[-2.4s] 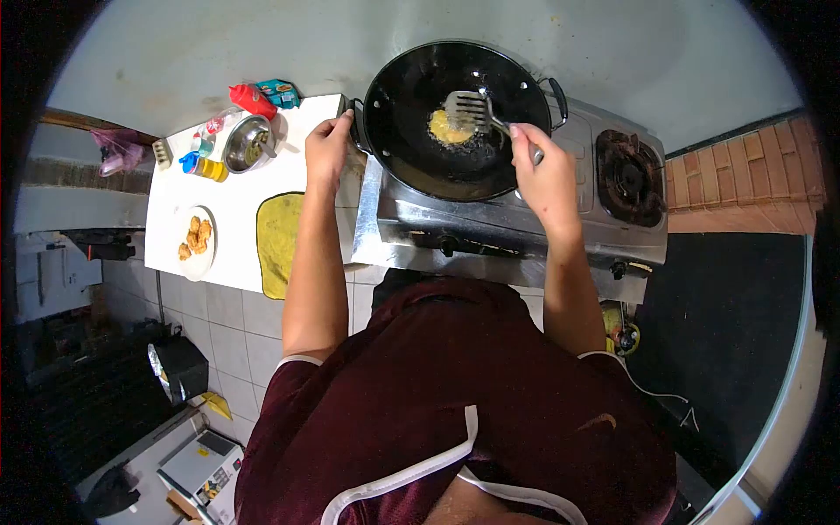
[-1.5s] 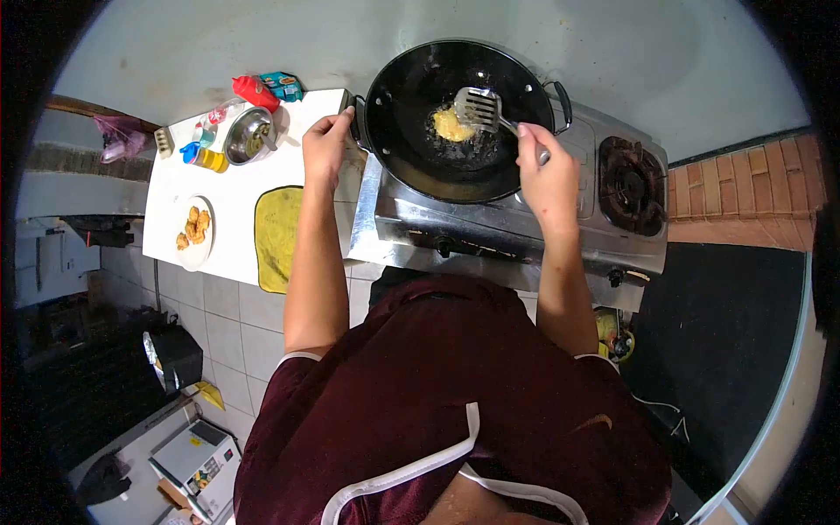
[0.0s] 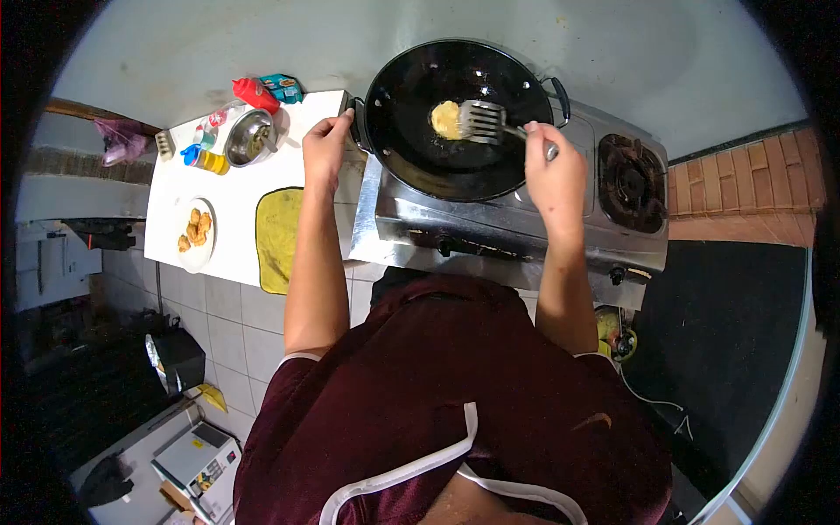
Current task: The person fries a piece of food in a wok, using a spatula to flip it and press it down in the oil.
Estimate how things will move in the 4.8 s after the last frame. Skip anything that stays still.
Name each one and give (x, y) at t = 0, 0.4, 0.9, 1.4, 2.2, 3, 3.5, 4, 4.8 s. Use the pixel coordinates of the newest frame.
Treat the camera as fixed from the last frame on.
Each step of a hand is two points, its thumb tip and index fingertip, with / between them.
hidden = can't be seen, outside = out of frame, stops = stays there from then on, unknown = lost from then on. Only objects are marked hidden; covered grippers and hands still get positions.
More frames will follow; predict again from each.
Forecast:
slotted metal spatula: (501, 127) (503, 125) (522, 121) (517, 129) (489, 121) (515, 118) (500, 116) (495, 125) (484, 128)
golden battered fritter: (448, 119) (460, 130) (463, 115) (465, 122) (470, 130) (474, 133) (459, 137) (458, 136) (442, 127)
right hand: (533, 123)/(533, 127) (534, 122)/(535, 127) (545, 119)/(546, 124) (546, 120)/(545, 125) (525, 118)/(526, 120) (549, 117)/(548, 123) (532, 123)/(531, 125) (527, 129)/(527, 127) (502, 130)/(510, 124)

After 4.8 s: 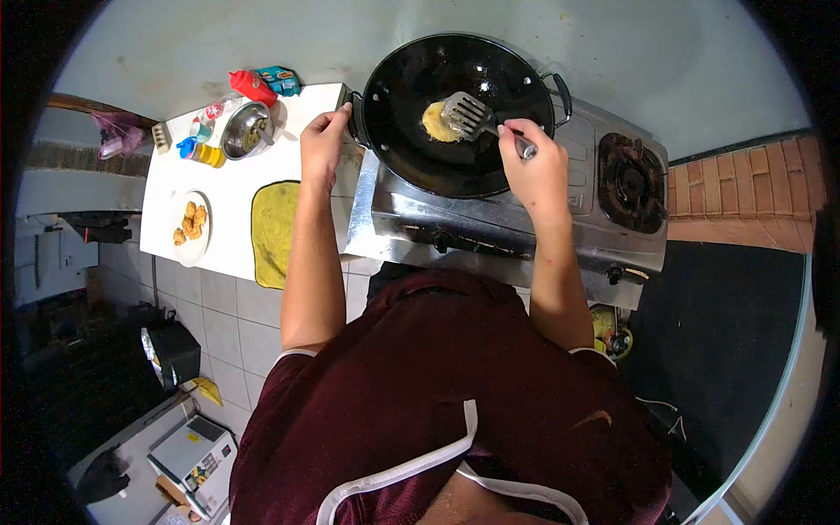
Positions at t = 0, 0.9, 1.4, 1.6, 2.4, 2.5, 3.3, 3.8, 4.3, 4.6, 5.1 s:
golden battered fritter: (441, 122) (451, 124) (455, 129) (460, 132) (457, 134) (459, 132) (452, 130) (454, 126) (451, 139) (446, 138) (438, 132)
right hand: (503, 127)/(510, 121) (511, 121)/(515, 130) (509, 121)/(514, 139) (512, 124)/(519, 141) (520, 117)/(517, 122) (523, 120)/(521, 127) (517, 119)/(517, 123) (510, 121)/(512, 123) (515, 125)/(513, 127) (513, 124)/(512, 126) (506, 128)/(505, 132)

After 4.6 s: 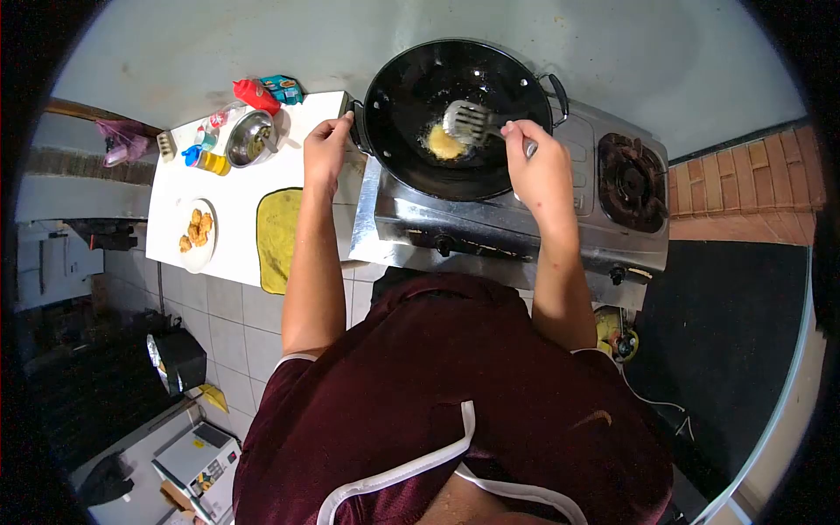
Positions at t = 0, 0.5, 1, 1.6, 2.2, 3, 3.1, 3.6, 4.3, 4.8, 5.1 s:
slotted metal spatula: (487, 129) (476, 127) (492, 116) (494, 116) (496, 127) (483, 114) (474, 130) (489, 112) (496, 119) (474, 126) (480, 117)
golden battered fritter: (445, 142) (437, 136) (457, 124) (458, 123) (458, 138) (449, 121) (432, 139) (452, 116) (461, 126) (434, 135) (445, 121)

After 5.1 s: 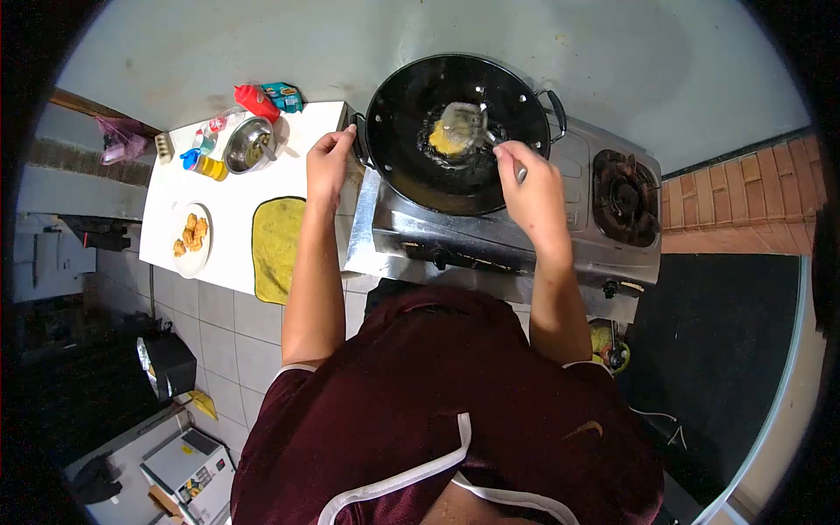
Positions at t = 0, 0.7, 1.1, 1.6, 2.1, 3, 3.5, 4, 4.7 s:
slotted metal spatula: (482, 134) (505, 132) (520, 134) (508, 137) (491, 138) (498, 137) (505, 137) (493, 142) (495, 142)
golden battered fritter: (448, 136) (472, 151) (459, 139) (455, 135) (435, 141) (448, 152) (448, 152) (453, 152) (459, 147)
left hand: (353, 125)/(355, 138) (352, 126)/(354, 138) (353, 126)/(356, 138) (353, 126)/(355, 139) (352, 126)/(354, 140) (328, 128)/(339, 141) (333, 131)/(340, 142) (342, 127)/(347, 137) (351, 123)/(352, 136)
right hand: (504, 147)/(503, 147) (535, 140)/(534, 143) (547, 141)/(543, 142) (520, 126)/(522, 137) (527, 131)/(521, 137) (531, 141)/(528, 146) (536, 143)/(533, 146) (524, 149)/(521, 155) (521, 150)/(520, 155)

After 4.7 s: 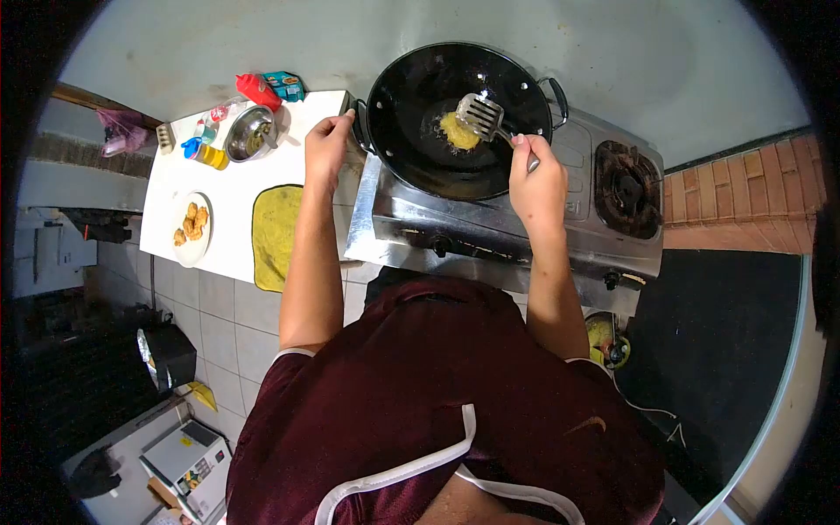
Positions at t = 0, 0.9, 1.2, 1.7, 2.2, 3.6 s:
right hand: (522, 135)/(521, 141) (513, 125)/(518, 130) (510, 122)/(519, 128) (501, 120)/(513, 136) (506, 116)/(518, 131) (531, 106)/(533, 127)

